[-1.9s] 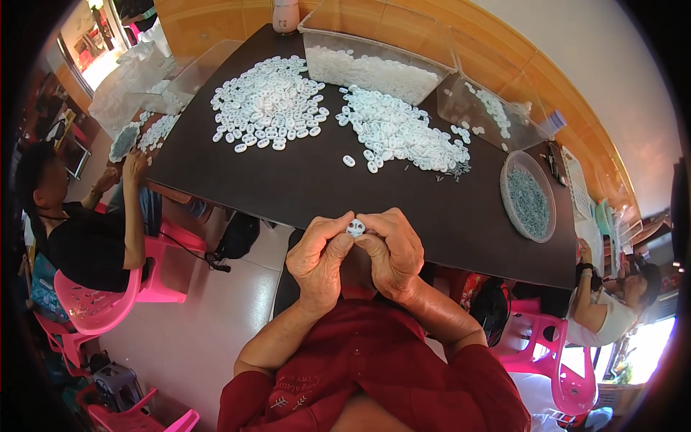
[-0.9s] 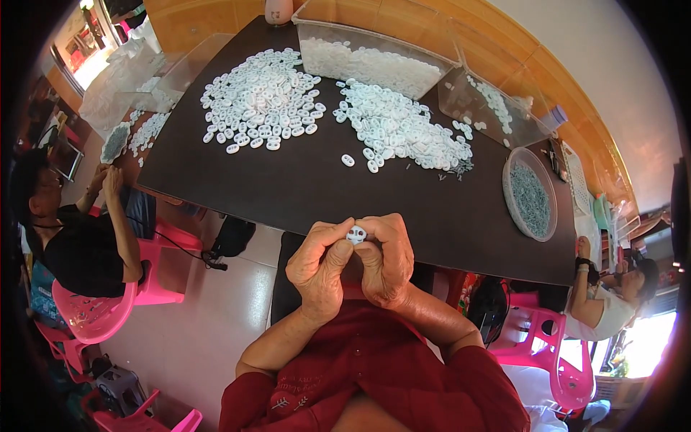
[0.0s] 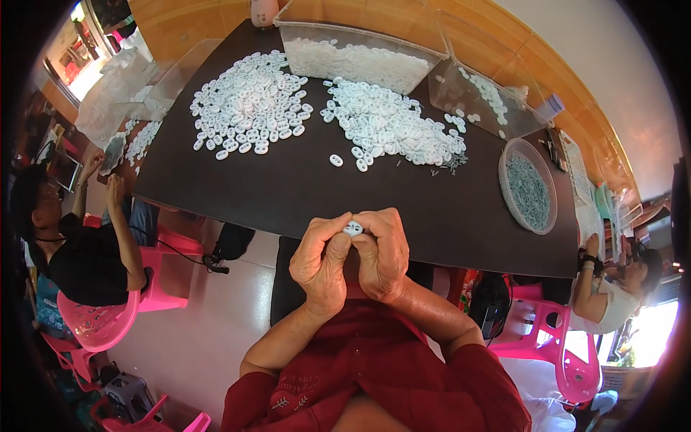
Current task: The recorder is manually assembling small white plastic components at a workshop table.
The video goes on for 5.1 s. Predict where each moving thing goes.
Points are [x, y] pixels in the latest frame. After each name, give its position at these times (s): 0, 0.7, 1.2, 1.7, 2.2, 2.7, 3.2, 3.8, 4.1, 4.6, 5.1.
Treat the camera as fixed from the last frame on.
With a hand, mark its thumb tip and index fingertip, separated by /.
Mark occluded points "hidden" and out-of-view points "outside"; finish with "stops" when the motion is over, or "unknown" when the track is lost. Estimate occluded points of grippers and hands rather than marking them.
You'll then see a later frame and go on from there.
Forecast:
assembled white oval plastic part: [353, 228] [485, 116] hidden hidden hidden hidden hidden hidden hidden hidden hidden
left hand: [349, 234]/[349, 221] [333, 272]/[338, 262] [338, 279]/[340, 276] [340, 294]/[342, 292] [345, 304]/[345, 303] [349, 307]/[352, 303] [355, 246]/[360, 241] [353, 230]/[357, 225] [344, 245]/[348, 240] [324, 276]/[327, 271] [310, 294]/[314, 286]
right hand: [352, 232]/[358, 221] [487, 124]/[490, 116] [518, 95]/[518, 89] [478, 218]/[478, 212] [461, 226]/[456, 212] [464, 225]/[458, 214] [459, 239]/[454, 227] [456, 242]/[447, 228] [457, 241]/[449, 224] [456, 237]/[450, 217] [456, 226]/[450, 208]

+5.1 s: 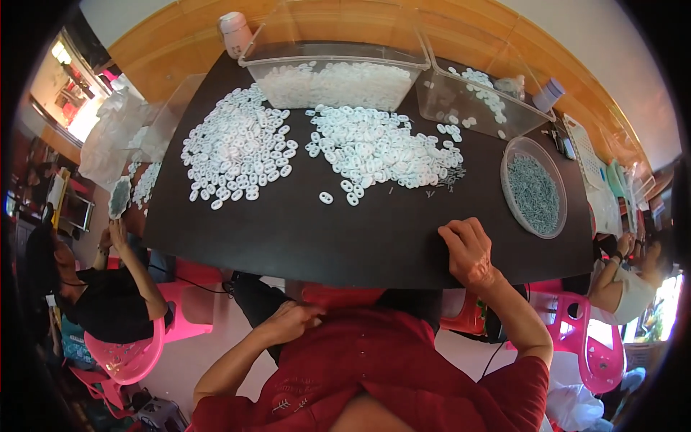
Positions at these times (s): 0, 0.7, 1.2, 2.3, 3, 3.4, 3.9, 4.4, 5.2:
left hand: [320, 320]/[324, 311] [321, 201]/[330, 187] [331, 200]/[349, 186] [359, 217]/[361, 200] [334, 203]/[322, 204] [302, 186]/[298, 183] [279, 171]/[279, 164] [276, 154]/[285, 143] [307, 160]/[314, 159]
right hand: [453, 243]/[444, 228] [406, 195]/[392, 186] [408, 203]/[393, 194] [416, 207]/[407, 198] [405, 209]/[398, 202] [408, 214]/[397, 206] [409, 218]/[399, 210] [403, 216]/[392, 210] [397, 222]/[390, 216]

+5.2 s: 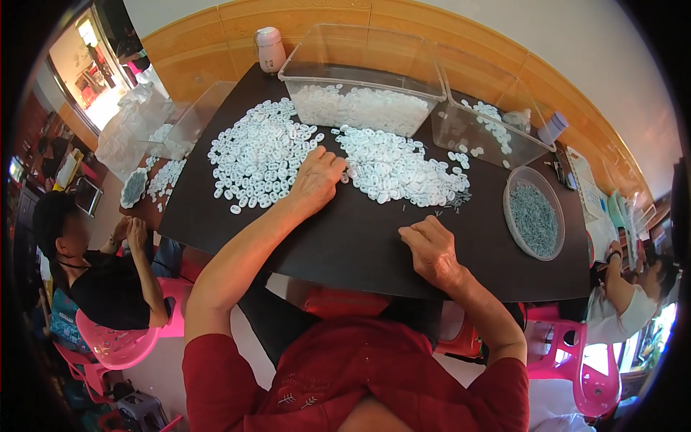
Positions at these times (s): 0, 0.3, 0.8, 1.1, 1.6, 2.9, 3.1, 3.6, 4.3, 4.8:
left hand: [332, 174]/[339, 173] [354, 202]/[358, 187] [347, 184]/[346, 154] [351, 186]/[354, 161] [343, 193]/[348, 160] [337, 181]/[340, 172] [338, 182]/[342, 173] [299, 146]/[307, 137] [339, 169]/[338, 162] [321, 164]/[323, 161]

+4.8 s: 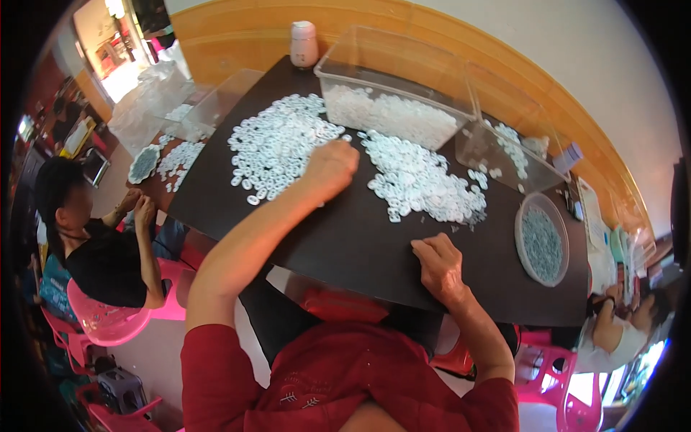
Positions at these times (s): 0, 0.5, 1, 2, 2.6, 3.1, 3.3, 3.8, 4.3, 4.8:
small white plastic insert: hidden hidden hidden [376, 219] [376, 219] [376, 219] [376, 219] [382, 235] [388, 252] [394, 269]
left hand: [344, 166]/[347, 162] [364, 188]/[373, 178] [367, 186]/[371, 180] [373, 201]/[373, 193] [299, 128]/[309, 122] [365, 216]/[374, 213] [366, 213]/[377, 211] [365, 224]/[368, 216] [396, 243]/[397, 239] [390, 267]/[390, 261]
right hand: [423, 252]/[417, 244] [422, 252]/[417, 244] [422, 252]/[417, 243] [425, 249]/[423, 240] [424, 243]/[425, 237] [427, 241]/[427, 235] [430, 240]/[431, 233] [441, 237]/[442, 231] [419, 263]/[419, 253] [395, 274]/[395, 272]

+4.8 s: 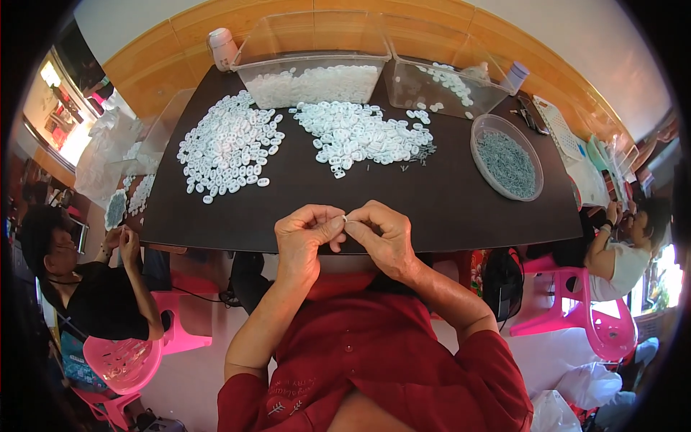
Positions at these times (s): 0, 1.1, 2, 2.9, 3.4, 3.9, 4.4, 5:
small white plastic insert: [344, 218] [335, 198] [335, 202] [335, 205] [338, 203] [335, 198] stops
left hand: [342, 219]/[341, 213] [336, 199]/[338, 197] [339, 203]/[341, 203] [340, 210]/[340, 208] [340, 205]/[344, 204] [336, 200]/[339, 199] stops
right hand: [349, 224]/[349, 223] [371, 172]/[377, 173] [353, 205]/[350, 192] [347, 208]/[345, 196] [350, 206]/[348, 196] [387, 183]/[387, 177] [356, 183]/[352, 176] [358, 166]/[359, 160]

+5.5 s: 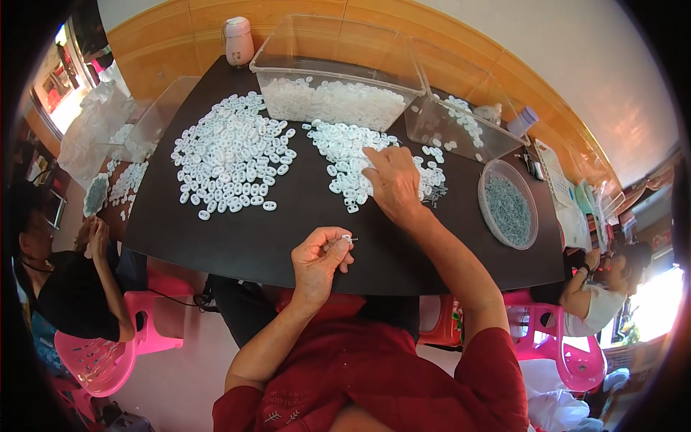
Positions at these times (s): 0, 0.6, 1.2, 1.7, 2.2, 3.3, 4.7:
white oval plastic shell: hidden [380, 170] [373, 218] [362, 230] [357, 233] [355, 234] [351, 239]
right hand: [371, 169]/[371, 154] [381, 170]/[381, 164] [378, 215]/[370, 209] [368, 229]/[361, 219] [362, 232]/[356, 223] [359, 232]/[355, 226] [355, 236]/[351, 232]

